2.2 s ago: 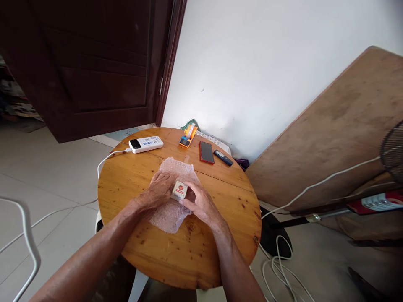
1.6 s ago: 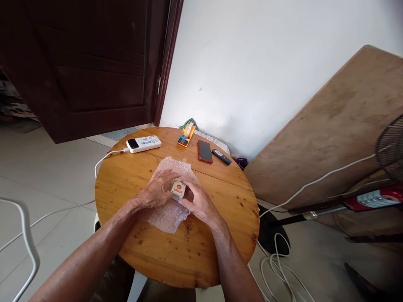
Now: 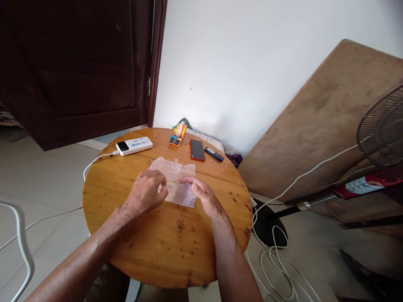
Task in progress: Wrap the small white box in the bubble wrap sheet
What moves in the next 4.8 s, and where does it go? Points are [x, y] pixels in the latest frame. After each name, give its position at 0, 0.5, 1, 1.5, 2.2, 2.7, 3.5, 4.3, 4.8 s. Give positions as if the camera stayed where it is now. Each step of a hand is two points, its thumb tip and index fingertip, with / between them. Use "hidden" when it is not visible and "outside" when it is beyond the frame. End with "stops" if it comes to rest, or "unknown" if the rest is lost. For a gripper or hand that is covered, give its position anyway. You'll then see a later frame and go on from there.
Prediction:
bubble wrap sheet: [173, 182] [171, 182] [176, 188] [175, 187] [174, 187] [176, 187] [171, 184] [180, 183] [183, 187]
left hand: [162, 186]/[164, 189] [169, 186]/[172, 172] [172, 192]/[176, 184] [167, 188]/[174, 184] [167, 189]/[175, 184] [165, 187]/[172, 184] [150, 186]/[147, 186] [168, 201]/[169, 205] [170, 198]/[174, 199]
right hand: [188, 184]/[180, 182] [181, 186]/[184, 189] [185, 196]/[189, 200] [184, 193]/[189, 197] [186, 191]/[180, 192] [173, 193]/[170, 193] [169, 196]/[163, 187] [179, 198]/[175, 178] [189, 184]/[183, 181]

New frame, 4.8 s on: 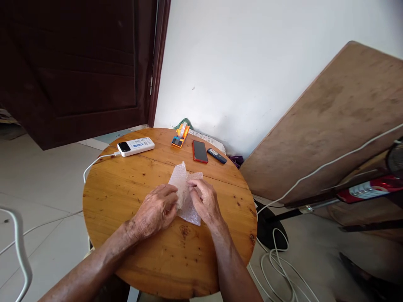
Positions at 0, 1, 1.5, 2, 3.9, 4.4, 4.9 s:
bubble wrap sheet: [186, 191] [185, 191] [184, 192] [183, 190] [179, 185] [185, 193] [186, 193]
left hand: [173, 203]/[177, 204] [174, 202]/[177, 203] [176, 203]/[180, 204] [177, 204]/[183, 200] [183, 203]/[185, 200] [179, 202]/[182, 201] [174, 202]/[181, 202]
right hand: [193, 188]/[186, 185] [209, 149]/[215, 135] [209, 154]/[211, 136] [185, 191]/[183, 185] unknown

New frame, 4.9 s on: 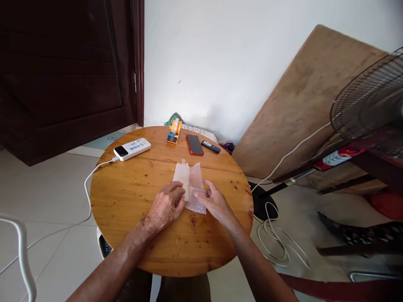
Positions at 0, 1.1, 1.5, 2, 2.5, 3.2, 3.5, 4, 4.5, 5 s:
bubble wrap sheet: [189, 187] [185, 184] [183, 184] [183, 185] [184, 182] [185, 181] [186, 185] [183, 200] [184, 199] [183, 196]
left hand: [180, 197]/[186, 196] [184, 199]/[192, 192] [183, 201]/[186, 182] [182, 195]/[186, 191] [181, 197]/[188, 188] [181, 196]/[188, 190] [180, 196]/[185, 189] [184, 198]/[184, 185] [181, 201]/[186, 187] [179, 193]/[175, 196]
right hand: [196, 194]/[202, 182] [192, 184]/[192, 176] [188, 200]/[185, 178] [196, 195]/[195, 175] [183, 177]/[188, 170] [186, 176]/[187, 177] [189, 184]/[187, 184] [189, 205]/[183, 196] [189, 205]/[183, 194] [188, 199]/[184, 190]

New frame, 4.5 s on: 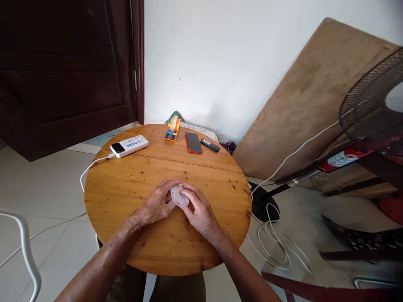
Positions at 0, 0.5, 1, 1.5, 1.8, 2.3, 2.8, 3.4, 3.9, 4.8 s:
left hand: [176, 198]/[182, 185] [175, 191]/[171, 193] [178, 197]/[178, 177] [178, 192]/[170, 171] [176, 194]/[169, 171] [174, 190]/[169, 171] [174, 188]/[172, 179] [174, 187]/[172, 184] [174, 188]/[172, 186] [171, 189]/[172, 187]
right hand: [185, 202]/[178, 191] [183, 197]/[179, 187] [179, 196]/[175, 188] [181, 185]/[177, 186] [181, 184]/[176, 177] [179, 174]/[179, 178] [180, 176]/[179, 180] [179, 189]/[175, 175] [179, 177]/[177, 181] [176, 190]/[172, 191]

